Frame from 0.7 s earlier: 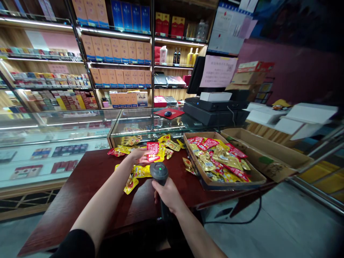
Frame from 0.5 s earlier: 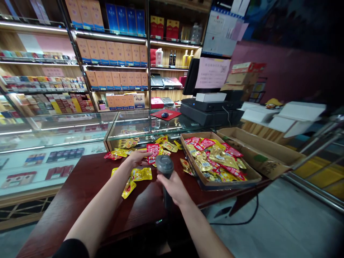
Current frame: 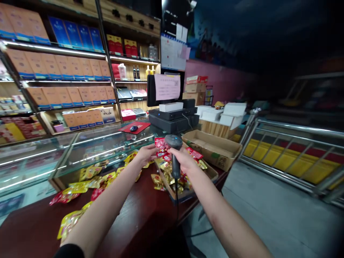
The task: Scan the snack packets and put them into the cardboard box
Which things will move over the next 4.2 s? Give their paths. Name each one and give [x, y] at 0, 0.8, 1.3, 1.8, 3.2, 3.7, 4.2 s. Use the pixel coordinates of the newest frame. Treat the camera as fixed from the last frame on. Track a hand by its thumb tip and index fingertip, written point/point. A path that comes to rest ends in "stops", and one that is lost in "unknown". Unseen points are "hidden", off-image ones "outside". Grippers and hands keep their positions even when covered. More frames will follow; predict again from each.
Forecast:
black handheld barcode scanner: [175, 151] [149, 165] [120, 198] [125, 196] [123, 231] [126, 227] [126, 228]
red snack packet: [160, 145] [168, 159] stops
yellow snack packet: [105, 210] [105, 210] [105, 210] [108, 203] [117, 182] stops
left hand: [162, 148]/[161, 146] [138, 162]/[137, 159] [104, 207]/[106, 196] [109, 205]/[106, 200] [118, 183]/[117, 180] stops
right hand: [167, 150]/[167, 148] [142, 163]/[141, 160] [112, 201]/[112, 198] [117, 198]/[118, 194] [109, 239]/[117, 236] [113, 235]/[120, 236] [112, 236]/[119, 240]

